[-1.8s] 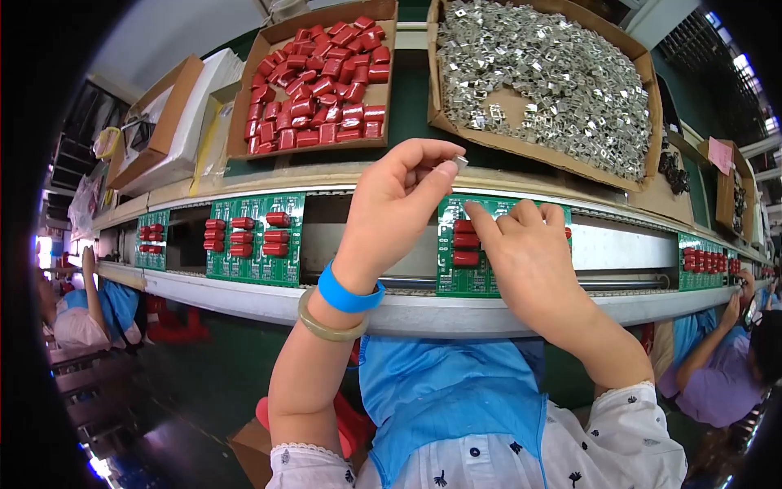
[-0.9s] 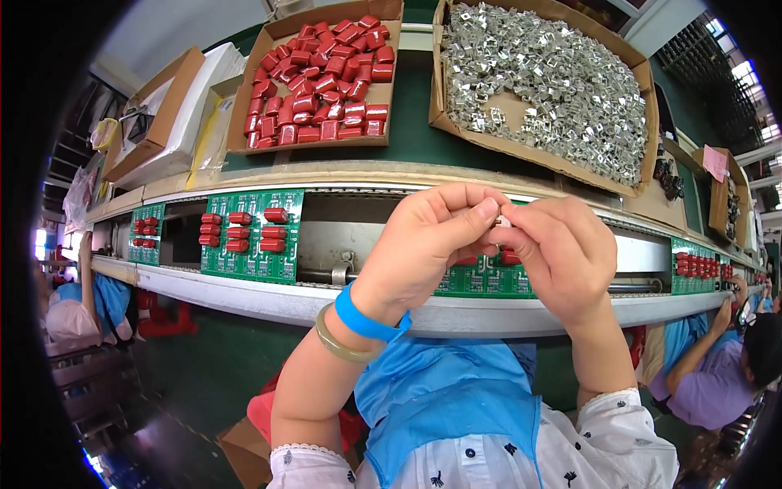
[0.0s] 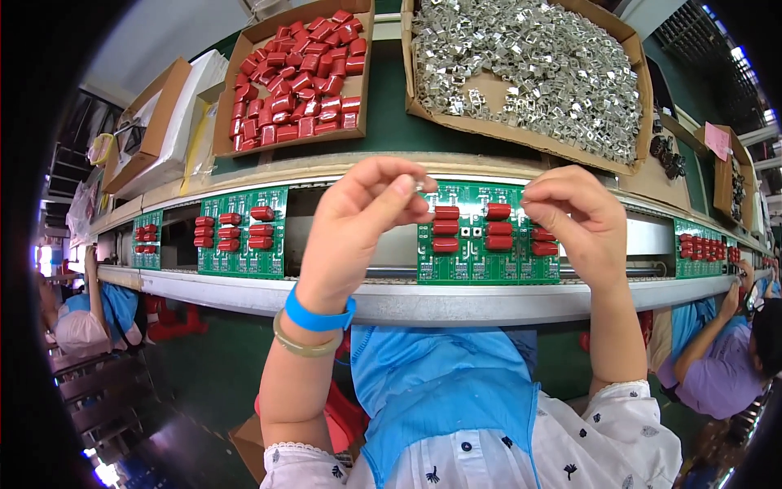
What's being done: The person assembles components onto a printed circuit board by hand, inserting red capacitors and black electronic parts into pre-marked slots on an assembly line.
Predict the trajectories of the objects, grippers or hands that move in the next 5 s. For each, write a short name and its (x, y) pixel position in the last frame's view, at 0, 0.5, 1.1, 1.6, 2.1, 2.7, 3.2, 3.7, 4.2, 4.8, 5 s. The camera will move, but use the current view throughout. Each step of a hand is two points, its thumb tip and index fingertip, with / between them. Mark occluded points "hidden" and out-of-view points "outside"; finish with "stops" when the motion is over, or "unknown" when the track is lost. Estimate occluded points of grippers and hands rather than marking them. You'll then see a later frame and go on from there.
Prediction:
small silver metal terminal: (527, 202) (514, 231) stops
small silver metal terminal: (422, 185) (418, 216) (427, 228) stops
small silver metal terminal: hidden hidden hidden hidden (518, 85) (578, 110) (563, 233) stops
small silver metal terminal: hidden hidden hidden hidden hidden (513, 91) (540, 141) (533, 211) (518, 231) (538, 231) (538, 231)
left hand: (406, 178)/(424, 167) (410, 224)/(417, 198) (420, 238)/(422, 226) (412, 217)/(419, 199) (500, 99)/(492, 92) (510, 93)/(500, 86) (537, 150)/(540, 130) (519, 219)/(530, 200) (508, 241)/(518, 226) (500, 241)/(503, 224) (380, 224)/(382, 220)
right hand: (528, 213)/(530, 192) (526, 235)/(525, 231) (524, 237)/(512, 191) (548, 194)/(546, 174) (532, 90)/(522, 84) (571, 119)/(564, 103) (558, 244)/(556, 230) (555, 247)/(554, 232) (562, 238)/(562, 221) (574, 236)/(578, 221) (469, 329)/(464, 313)

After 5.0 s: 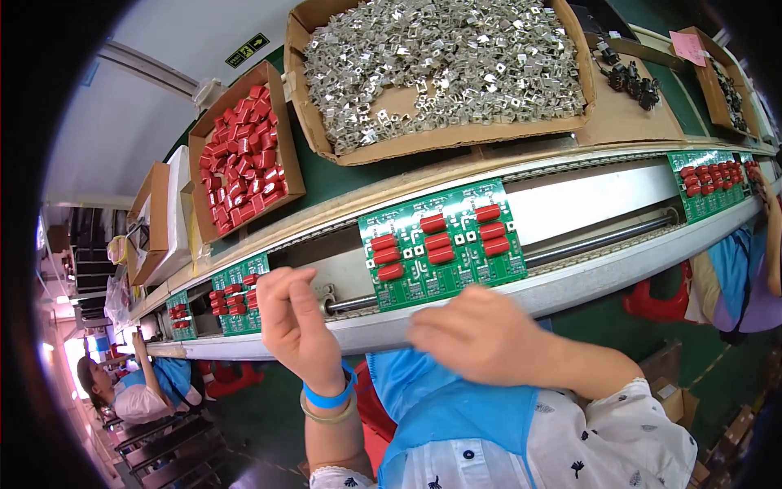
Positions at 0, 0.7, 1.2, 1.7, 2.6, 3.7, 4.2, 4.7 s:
green circuit board with red capacitors: (440, 243) (567, 210) (655, 198) (648, 193) stops
green circuit board with red capacitors: (240, 297) (240, 297) (240, 297) (241, 287) (376, 264) (468, 241) stops
small silver metal terminal: hidden hidden hidden hidden hidden (425, 116) (434, 248) (438, 247)
small silver metal terminal: hidden hidden hidden hidden hidden hidden (387, 90) (364, 218)
left hand: (313, 279)/(318, 274) (311, 298)/(321, 298) (321, 291)/(330, 291) (303, 281)/(299, 274) (393, 335)/(354, 313) (382, 126)/(392, 111) (377, 115)/(375, 115) (358, 222)/(364, 214)
right hand: (431, 346)/(418, 334) (481, 304)/(499, 284) (585, 256)/(603, 251) (562, 270)/(563, 260) (499, 252)/(497, 244) (437, 121)/(432, 113) (453, 257)/(435, 242) (446, 242)/(427, 217)

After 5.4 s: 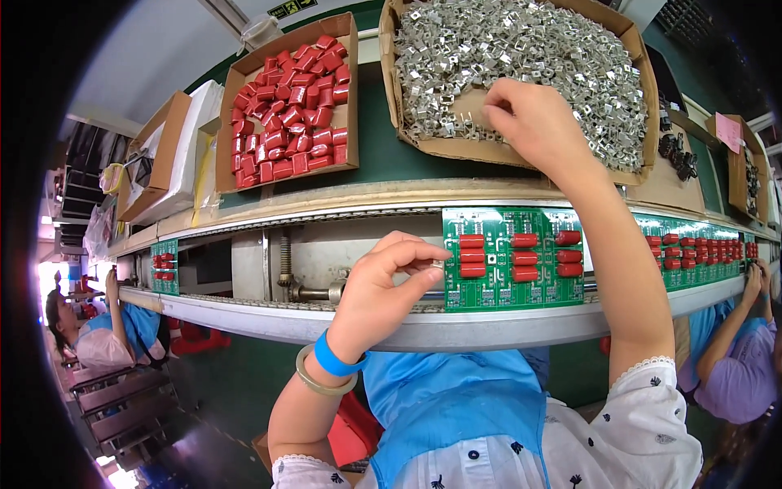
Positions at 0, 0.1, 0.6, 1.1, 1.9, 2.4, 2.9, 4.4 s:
small silver metal terminal: (485, 105) (501, 114) (619, 216) (589, 233) (543, 257) stops
small silver metal terminal: hidden hidden hidden hidden hidden hidden (518, 137) (552, 257)
small silver metal terminal: hidden hidden hidden hidden hidden hidden (489, 100) (519, 135)
left hand: (436, 271)/(445, 252) (439, 270)/(449, 253) (443, 268)/(450, 252) (441, 259)/(439, 244) (498, 138)/(490, 128) (495, 120)/(486, 112) (486, 97)/(491, 94) (515, 121)/(529, 120)
right hand: (488, 111)/(493, 104) (504, 111)/(506, 106) (615, 228)/(612, 202) (555, 259)/(541, 213) (568, 191)/(566, 180) (527, 137)/(518, 135) (533, 138)/(526, 131) (558, 259)/(544, 228)

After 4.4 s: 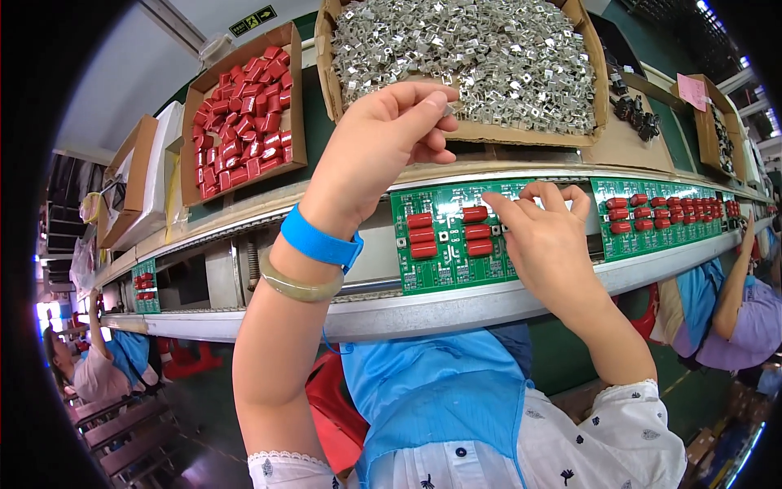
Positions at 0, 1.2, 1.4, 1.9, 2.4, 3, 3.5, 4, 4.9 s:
black round component with wire: hidden hidden hidden hidden hidden hidden hidden (616, 99) (660, 103)
small silver metal terminal: (447, 109) (512, 176) (565, 174) (544, 222) (541, 224) (541, 224) hidden hidden hidden
small silver metal terminal: hidden hidden (475, 178) (456, 232) (459, 232) hidden hidden hidden hidden
left hand: (440, 95)/(459, 95) (505, 172)/(500, 164) (465, 180)/(470, 168) (449, 241)/(457, 224) (448, 245)/(467, 211) (453, 247)/(464, 223) (436, 262)/(442, 246) (383, 265)/(388, 249) (459, 301)/(468, 281)
right hand: (513, 230)/(493, 200) (516, 201)/(513, 160) (570, 185)/(564, 158) (550, 228)/(544, 205) (547, 235)/(542, 196) (567, 226)/(568, 199) (637, 140)/(636, 132) (616, 110)/(621, 91) (671, 115)/(662, 94)

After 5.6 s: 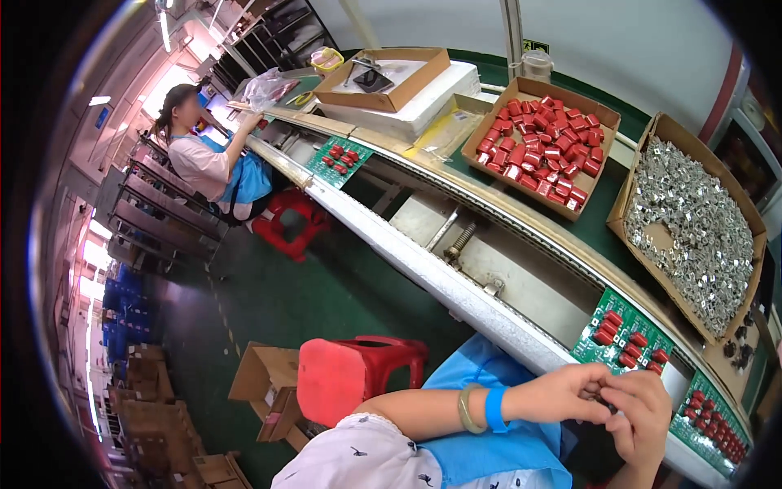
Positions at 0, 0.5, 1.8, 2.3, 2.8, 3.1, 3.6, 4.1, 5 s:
green circuit board with red capacitors: (628, 345) (628, 345) (623, 345) (639, 361) (660, 377) stops
black round component with wire: (602, 397) (585, 374) (618, 397) (624, 396) (637, 404) (632, 395) (630, 390) stops
left hand: (604, 415)/(620, 391) (581, 378)/(596, 364) (562, 367)/(576, 343) (570, 390)/(591, 364) (589, 405)/(613, 381) (589, 408)/(608, 384) stops
right hand: (596, 418)/(613, 389) (600, 396)/(614, 379) (603, 414)/(628, 392) (615, 409)/(638, 391) (628, 414)/(647, 399) (622, 406)/(641, 389) (621, 401)/(639, 382) (624, 399)/(639, 380) (625, 396)/(639, 379)

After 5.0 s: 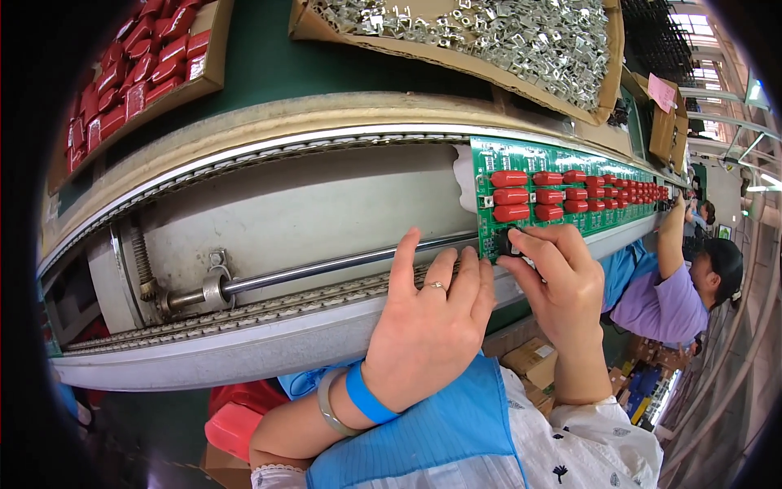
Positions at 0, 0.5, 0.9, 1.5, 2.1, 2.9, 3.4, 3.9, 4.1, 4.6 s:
black round component with wire: (506, 242) (509, 242) (498, 239) (485, 245) (486, 243) (506, 239) stops
black round component with wire: hidden hidden hidden (661, 123) (615, 104) (594, 307) (607, 369) (602, 342) (620, 324) (610, 310)
left hand: (476, 303)/(476, 267) (476, 303)/(479, 266) (466, 298)/(475, 264) (462, 275)/(483, 261) (461, 268)/(482, 256) (557, 297)/(550, 264) (557, 314)/(564, 337) (553, 290)/(570, 318) (575, 309)/(570, 299) (576, 315)/(570, 296)
right hand: (509, 258)/(517, 231) (524, 257)/(517, 233) (508, 272)/(513, 237) (633, 199)/(632, 186) (609, 108)/(627, 103) (568, 335)/(632, 300) (574, 349)/(589, 335) (568, 357)/(581, 316) (578, 343)/(597, 306) (566, 320)/(588, 295)

